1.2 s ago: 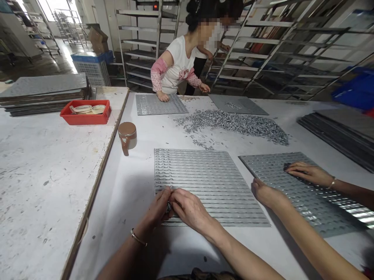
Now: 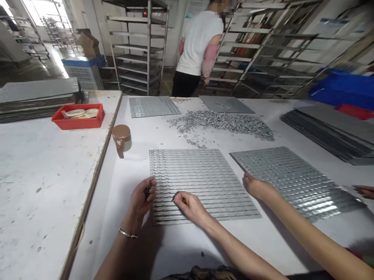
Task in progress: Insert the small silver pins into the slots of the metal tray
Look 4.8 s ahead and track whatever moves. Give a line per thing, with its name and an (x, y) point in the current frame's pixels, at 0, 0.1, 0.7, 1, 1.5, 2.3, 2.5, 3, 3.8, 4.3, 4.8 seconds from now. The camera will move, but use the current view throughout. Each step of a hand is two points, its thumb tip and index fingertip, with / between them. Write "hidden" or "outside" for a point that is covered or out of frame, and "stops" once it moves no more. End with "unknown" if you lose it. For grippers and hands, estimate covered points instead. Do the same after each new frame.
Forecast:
handful of small silver pins: (148, 191) (148, 191) (163, 201) (168, 204) (167, 201) (154, 197) (159, 201) (157, 201) (156, 192) (159, 195) (157, 193)
left hand: (153, 180)/(153, 178) (152, 178)/(153, 178) (165, 183)/(174, 190) (169, 185)/(174, 192) (170, 188)/(170, 197) (160, 183)/(158, 185) (168, 189)/(166, 189) (165, 186)/(163, 194) (153, 181)/(157, 178) (156, 182)/(161, 183) (154, 183)/(158, 183)
right hand: (176, 198)/(178, 205) (174, 199)/(176, 206) (173, 197)/(167, 196) (174, 200)/(173, 206) (173, 195)/(171, 196) (175, 204)/(175, 207) (173, 197)/(174, 200) (175, 200)/(177, 207) (168, 200)/(165, 202) (167, 203)/(165, 208) (163, 205)/(162, 206)

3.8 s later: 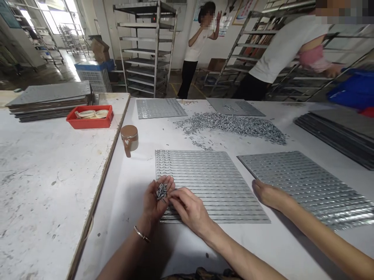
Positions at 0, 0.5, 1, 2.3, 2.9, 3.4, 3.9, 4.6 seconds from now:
right hand: (173, 199)/(170, 200) (172, 202)/(170, 206) (168, 204)/(167, 205) (181, 214)/(180, 219) (182, 217)/(176, 215) (170, 199)/(166, 198) (183, 201)/(184, 206) (184, 217)/(183, 223)

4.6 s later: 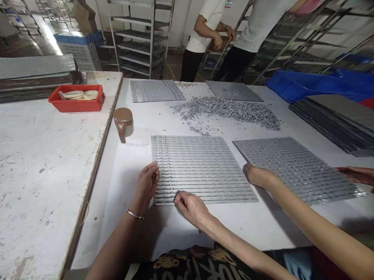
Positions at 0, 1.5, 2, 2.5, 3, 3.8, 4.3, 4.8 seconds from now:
handful of small silver pins: (154, 177) (158, 180) (166, 186) (163, 187) (163, 183) (162, 184) (162, 182) (147, 176)
left hand: (159, 166)/(156, 163) (164, 169)/(161, 172) (170, 167)/(173, 177) (167, 166)/(172, 181) (163, 165)/(171, 177) (164, 166)/(169, 174) (170, 178)/(166, 181) (152, 164)/(151, 166)
right hand: (178, 199)/(178, 205) (172, 202)/(171, 206) (173, 185)/(169, 186) (168, 181)/(168, 186) (168, 178)/(163, 179) (170, 174)/(169, 177) (169, 175)/(169, 177) (164, 201)/(163, 206)

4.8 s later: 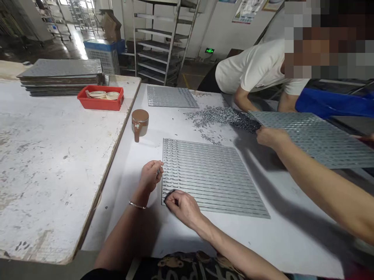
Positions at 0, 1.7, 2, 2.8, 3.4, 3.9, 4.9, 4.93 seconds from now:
handful of small silver pins: (158, 173) hidden hidden (159, 135) (162, 140) (166, 140) stops
right hand: (171, 201)/(170, 206) (179, 186)/(175, 189) (179, 177)/(177, 182) (181, 139)/(179, 141) (178, 139)/(178, 139) (176, 133)/(176, 137) (179, 142)/(180, 142) (180, 141)/(180, 142)

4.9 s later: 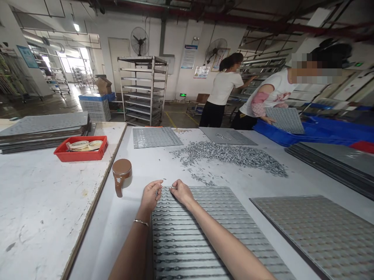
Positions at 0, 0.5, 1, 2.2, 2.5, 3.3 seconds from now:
handful of small silver pins: (158, 193) (157, 192) (160, 191) (163, 194) (163, 194) (153, 187)
left hand: (162, 183)/(162, 182) (162, 183)/(160, 182) (169, 187)/(166, 187) (161, 178)/(167, 181) (163, 178)/(168, 186) (157, 181)/(157, 178)
right hand: (172, 188)/(173, 189) (172, 186)/(173, 188) (167, 184)/(170, 192) (166, 191)/(162, 193) (166, 189)/(164, 191) (178, 183)/(178, 186)

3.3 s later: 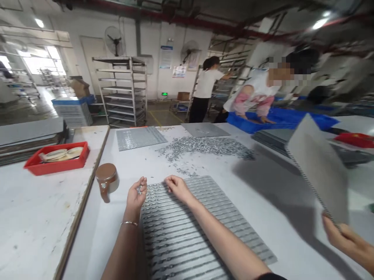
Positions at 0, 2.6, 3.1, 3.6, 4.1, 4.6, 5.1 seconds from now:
handful of small silver pins: (140, 189) hidden (150, 199) (160, 202) (134, 188) (145, 192) (154, 196)
metal tray with brownish slots: hidden (19, 220) outside stops
right hand: (163, 181)/(163, 184) (82, 200)/(81, 199) (147, 196)/(148, 193) (169, 188)/(170, 190) (164, 192)/(165, 197) (161, 193)/(164, 193) (163, 189)/(166, 195)

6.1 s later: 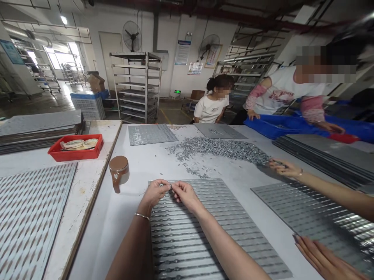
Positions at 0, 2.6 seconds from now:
handful of small silver pins: (162, 191) (154, 186)
left hand: (172, 186)/(168, 185) (157, 174)/(159, 174)
right hand: (170, 183)/(173, 190) (182, 199)/(183, 204)

